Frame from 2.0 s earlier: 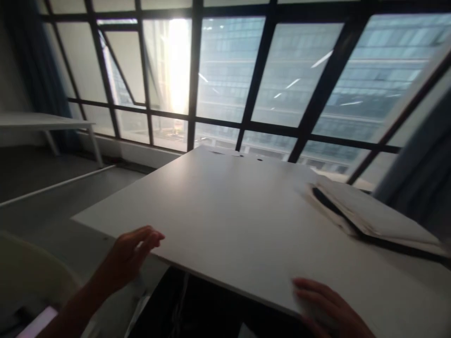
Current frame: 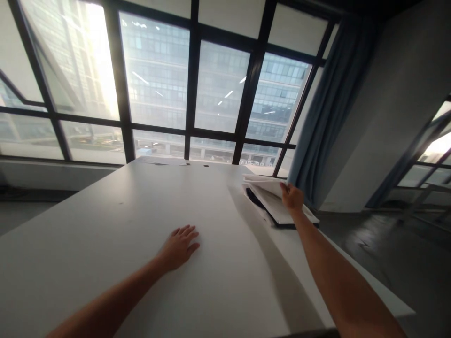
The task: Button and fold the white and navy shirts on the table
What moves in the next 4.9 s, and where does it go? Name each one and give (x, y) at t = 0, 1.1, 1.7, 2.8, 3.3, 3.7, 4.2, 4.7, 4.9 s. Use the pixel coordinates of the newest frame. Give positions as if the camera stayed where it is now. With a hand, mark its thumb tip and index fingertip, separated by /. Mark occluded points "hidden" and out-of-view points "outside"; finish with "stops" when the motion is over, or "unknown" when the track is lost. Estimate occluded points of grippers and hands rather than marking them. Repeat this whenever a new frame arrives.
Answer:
white button-up shirt: (271, 187) (193, 245) (196, 241) (195, 250) (199, 261) (200, 246) (196, 266) (193, 257) (193, 259)
left hand: (197, 243)/(199, 234) (178, 217)/(172, 214) (179, 209)/(176, 212) (190, 233)/(190, 219) (195, 249)/(190, 246) (143, 212)/(139, 215) (181, 247)/(185, 236) (41, 199)/(34, 188) (84, 194)/(86, 186)
right hand: (280, 181)/(279, 188) (219, 227)/(221, 216) (212, 212)/(215, 201) (211, 223)/(208, 212) (204, 236)/(211, 240) unknown

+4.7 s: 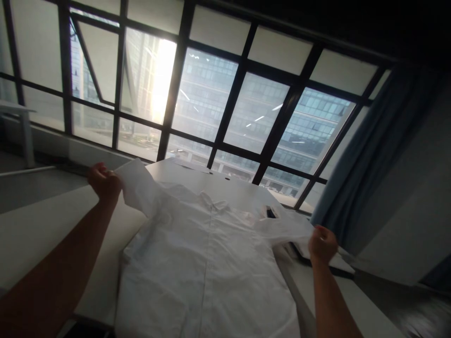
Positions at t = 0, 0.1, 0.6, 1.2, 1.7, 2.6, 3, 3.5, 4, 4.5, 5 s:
white button-up shirt: (208, 263) (207, 265) (206, 266) (207, 267) (206, 273) (207, 265) (209, 270) (206, 271) (205, 273) (205, 275) (205, 276)
left hand: (112, 170)/(110, 160) (142, 174)/(145, 168) (202, 240)/(208, 242) (206, 227)/(204, 233) (215, 231)/(209, 239) (211, 233)/(213, 227) (207, 234)/(209, 227) (203, 209)/(204, 211) (209, 222)/(209, 214) (208, 218)/(202, 220) (198, 207)/(199, 209)
right hand: (314, 227)/(310, 226) (266, 222)/(264, 221) (208, 240)/(214, 243) (206, 233)/(210, 243) (218, 230)/(219, 237) (228, 239)/(233, 248) (222, 249)/(218, 231) (226, 216)/(227, 220) (230, 211)/(229, 217) (240, 222)/(239, 221) (245, 225)/(244, 226)

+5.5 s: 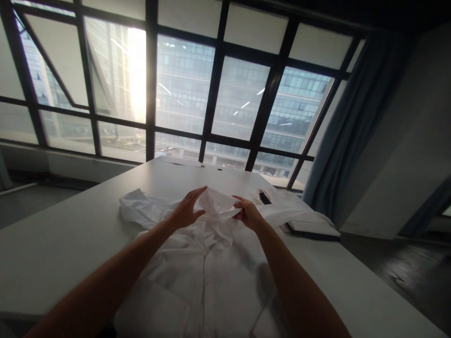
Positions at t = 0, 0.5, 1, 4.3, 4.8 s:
white button-up shirt: (204, 263) (205, 264) (205, 269) (166, 211) (148, 200)
left hand: (206, 210)/(207, 190) (205, 208)/(204, 215) (210, 211)/(207, 215) (164, 204)/(159, 196) (182, 197)/(179, 188)
right hand: (235, 207)/(231, 198) (216, 211)/(221, 209) (214, 215)/(211, 216) (207, 201)/(212, 196) unknown

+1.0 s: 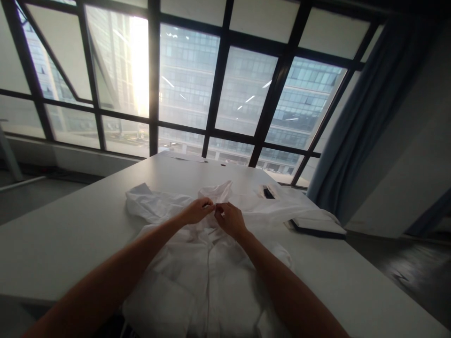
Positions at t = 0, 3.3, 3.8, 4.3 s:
white button-up shirt: (209, 263) (170, 205) (152, 195) hidden
white button-up shirt: (317, 223) (317, 223) (317, 223) (309, 212)
left hand: (214, 207)/(211, 210) (169, 199)/(163, 191) (186, 192)/(182, 184) unknown
right hand: (218, 211)/(215, 211) (211, 196)/(216, 191) unknown

